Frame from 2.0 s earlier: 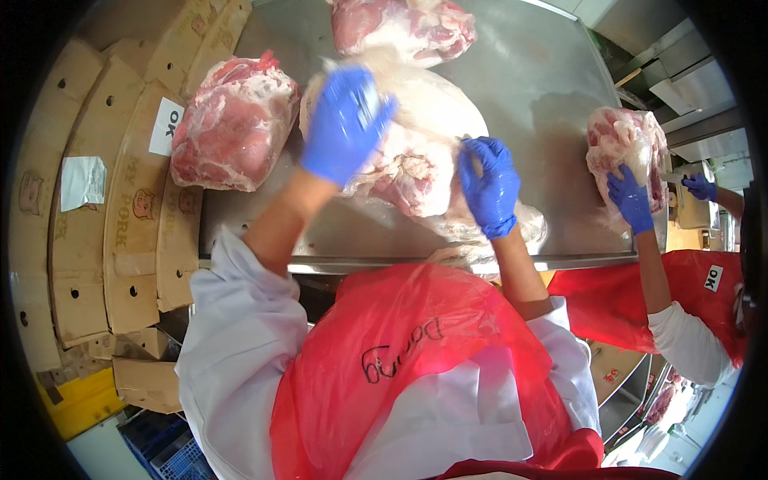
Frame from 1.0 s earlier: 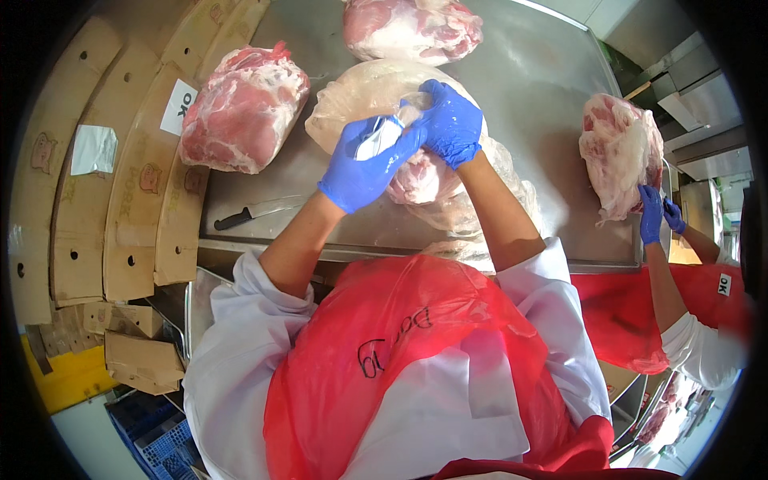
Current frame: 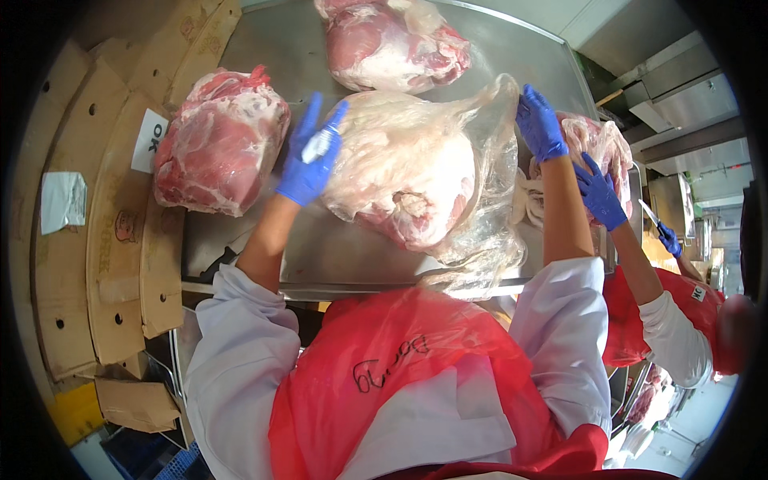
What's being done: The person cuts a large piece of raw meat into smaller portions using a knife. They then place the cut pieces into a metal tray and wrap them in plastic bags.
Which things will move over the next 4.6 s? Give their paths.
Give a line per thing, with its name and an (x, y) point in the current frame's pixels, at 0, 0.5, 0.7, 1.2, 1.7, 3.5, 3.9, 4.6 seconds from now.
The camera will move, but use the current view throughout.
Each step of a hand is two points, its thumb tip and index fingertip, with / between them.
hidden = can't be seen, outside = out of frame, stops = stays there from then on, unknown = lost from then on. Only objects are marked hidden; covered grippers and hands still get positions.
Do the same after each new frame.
large pork leg with pale skin: (400, 168) (400, 168) (400, 168) (393, 169) (396, 169) (425, 147) (393, 191) (379, 223)
clear plastic meat wrap: (444, 132) (459, 218) (463, 223) (362, 238) (362, 235) (407, 156) (384, 188) (394, 218)
crumpled white and blue label: (317, 145) (318, 106) (319, 129) (327, 213) (334, 210) (337, 167) (282, 187) (318, 219)
left hand: (342, 138)/(345, 109) (329, 104)/(328, 92) (335, 122)/(329, 114) (343, 202)/(344, 194) (340, 209)/(326, 190) (344, 172)/(348, 154) (297, 174)/(300, 161) (326, 207)/(328, 198)
right hand: (524, 86)/(516, 88) (469, 172)/(474, 153) (475, 194)/(480, 181) (465, 225)/(459, 215) (436, 242)/(443, 231) (512, 250)/(497, 244) (477, 250)/(458, 240) (492, 239)/(481, 231)

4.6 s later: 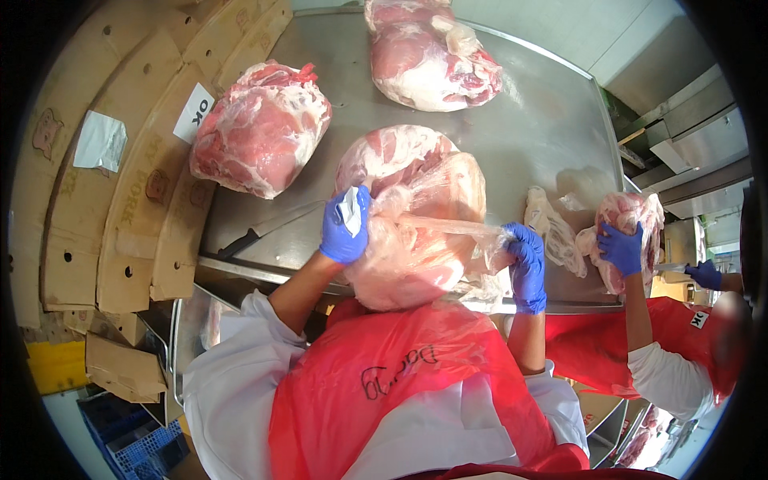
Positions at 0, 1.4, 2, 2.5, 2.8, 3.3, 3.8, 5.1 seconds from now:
large pork leg with pale skin: (410, 214) (379, 202) (411, 218) (398, 227) (383, 211) (387, 185) (388, 145) (420, 161)
clear plastic meat wrap: (420, 222) (428, 209) (455, 213) (438, 210) (436, 192) (445, 193) (441, 155) (386, 161)
crumpled white and blue label: (349, 210) (392, 257) (430, 295) (419, 278) (424, 237) (410, 223) (430, 203) (322, 117)
left hand: (358, 199)/(361, 192) (396, 248)/(406, 214) (450, 290)/(453, 271) (449, 278)/(452, 257) (433, 252)/(438, 222) (403, 214)/(413, 168) (426, 188)/(439, 175) (373, 142)/(371, 134)
right hand: (510, 249)/(501, 240) (411, 263)/(416, 239) (465, 261)/(474, 235) (446, 248)/(451, 226) (468, 202)/(466, 192) (502, 229)/(504, 221) (439, 219)/(459, 202) (482, 232)/(520, 196)

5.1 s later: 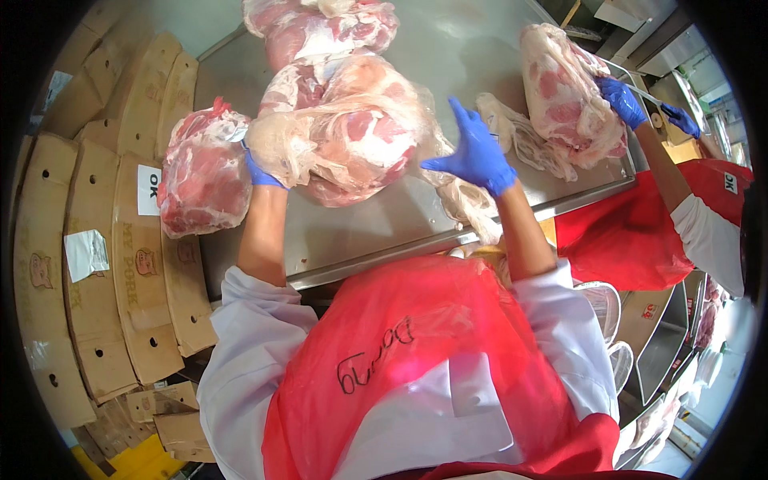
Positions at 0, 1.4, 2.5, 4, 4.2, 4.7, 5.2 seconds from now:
large pork leg with pale skin: (346, 126) (346, 121) (334, 121) (321, 163) (329, 165) (335, 171) (323, 126)
clear plastic meat wrap: (312, 142) (331, 167) (327, 142) (304, 184) (305, 182) (316, 183) (336, 157)
crumpled white and blue label: (241, 136) (262, 190) (325, 194) (280, 125) (292, 121) (307, 110) (262, 185)
left hand: (295, 132)/(290, 126) (283, 173)/(303, 157) (314, 165)/(297, 154) (295, 127)/(295, 125) (311, 122)/(310, 122) (322, 119)/(319, 114) (265, 188)/(267, 182)
right hand: (429, 159)/(452, 108) (368, 183)/(382, 174) (311, 170)/(321, 169) (320, 181)/(322, 121) (314, 186)/(333, 135) (325, 153)/(346, 123) (348, 138)/(330, 113)

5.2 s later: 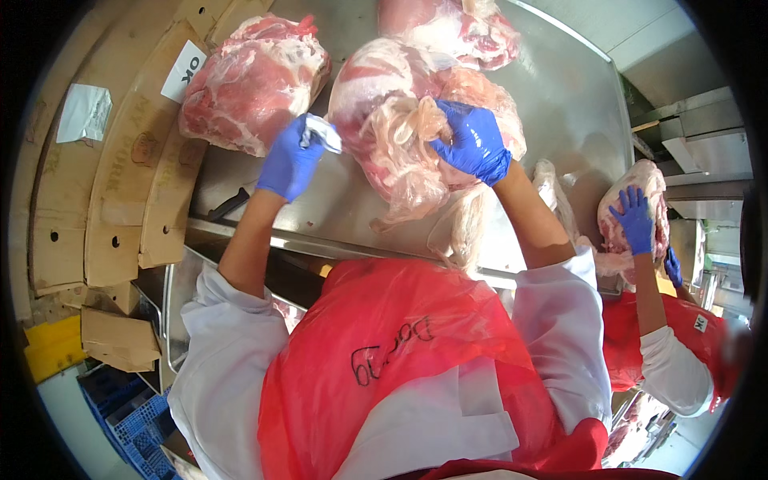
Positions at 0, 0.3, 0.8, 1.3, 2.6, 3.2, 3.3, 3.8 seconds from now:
large pork leg with pale skin: (420, 114) (429, 106) (429, 106) (417, 109) (414, 109) (440, 115) stops
clear plastic meat wrap: (414, 150) (446, 137) (446, 137) (459, 142) (459, 173) (482, 215) (488, 231) (457, 221)
crumpled white and blue label: (320, 132) (335, 125) (497, 176) (493, 169) hidden hidden hidden hidden
left hand: (323, 137)/(328, 133) (362, 130)/(362, 136) (480, 196)/(484, 151) (418, 136)/(438, 124) (441, 141)/(468, 108) (468, 170)/(482, 167) (465, 200)/(480, 198) (417, 182)/(400, 161)
right hand: (435, 139)/(432, 104) (453, 165)/(457, 116) (509, 168)/(500, 151) (488, 155)/(491, 138) (450, 202)/(453, 217) (500, 258)/(496, 269) (522, 248)/(515, 261) (517, 166)/(520, 176)

